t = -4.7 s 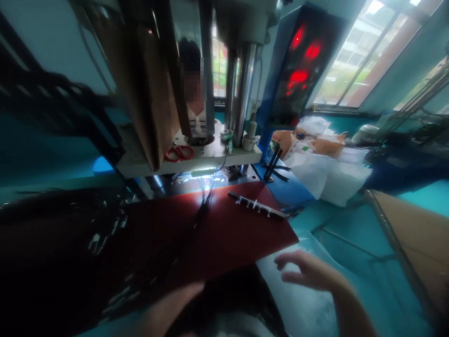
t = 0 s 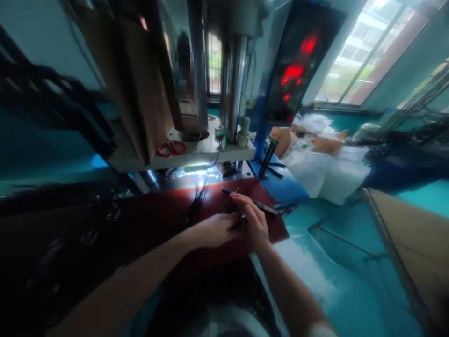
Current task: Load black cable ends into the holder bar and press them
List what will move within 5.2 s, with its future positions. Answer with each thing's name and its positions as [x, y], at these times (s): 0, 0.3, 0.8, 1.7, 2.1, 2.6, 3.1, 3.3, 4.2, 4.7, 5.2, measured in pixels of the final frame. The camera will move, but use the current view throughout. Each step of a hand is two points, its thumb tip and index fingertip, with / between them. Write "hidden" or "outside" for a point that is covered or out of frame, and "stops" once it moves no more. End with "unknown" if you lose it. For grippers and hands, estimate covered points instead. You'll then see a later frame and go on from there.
dark metal holder bar: [254, 202] [254, 202] [263, 205] [251, 205] [246, 204] [252, 208] [252, 207] [250, 207] [250, 207] [249, 207] [246, 207]
bunch of black cables: [237, 222] [238, 205] [236, 204] [238, 213] stops
left hand: [244, 229]/[243, 228] [242, 210]/[240, 218] [237, 211]/[236, 214] [247, 227]/[243, 234] [246, 226]/[242, 232] [244, 209]/[242, 219] [247, 222]/[242, 224] [247, 223]/[242, 226] [244, 212]/[240, 215] [245, 214]/[241, 219] [244, 208]/[241, 215]
right hand: [246, 204]/[233, 200] [251, 204]/[244, 193] [270, 218]/[270, 218] [254, 215]/[244, 216] [251, 216]/[243, 218] [256, 216]/[247, 217] [255, 216]/[250, 207] [254, 216]/[250, 206] [254, 217]/[251, 206] [253, 217]/[248, 206] [250, 217]/[245, 207]

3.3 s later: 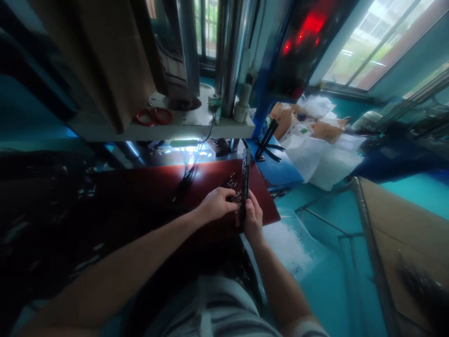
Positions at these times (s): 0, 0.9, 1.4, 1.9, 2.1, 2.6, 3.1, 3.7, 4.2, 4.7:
dark metal holder bar: [245, 189] [245, 190] [243, 188] [239, 189] [241, 190] [239, 188] stops
left hand: [239, 206]/[234, 207] [238, 194]/[232, 197] [238, 196]/[233, 201] [238, 190]/[234, 196] [234, 181]/[230, 187] [237, 193]/[232, 197] [234, 186]/[231, 190] [234, 184]/[231, 188] [232, 184]/[229, 187] [228, 171]/[226, 178]

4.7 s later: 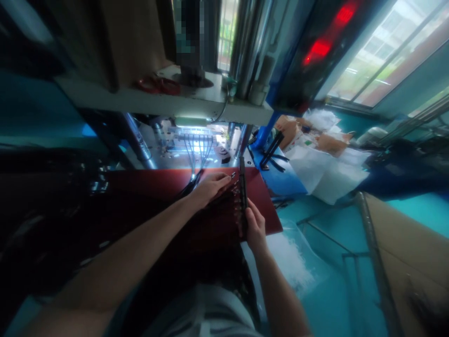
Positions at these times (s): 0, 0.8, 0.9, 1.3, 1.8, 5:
dark metal holder bar: [243, 198] [239, 197] [241, 196] [238, 198] [234, 196] [221, 194]
bunch of black cables: [192, 185] [192, 185] [192, 185] [192, 185] [192, 185] [243, 214]
bunch of black cables: [230, 198] [227, 198] [227, 197] [226, 200] [225, 201] [203, 208]
left hand: [234, 178]/[231, 185] [231, 175]/[230, 176] [227, 169]/[227, 173] [230, 177]/[227, 185] [230, 178]/[225, 187] [260, 225]/[254, 239]

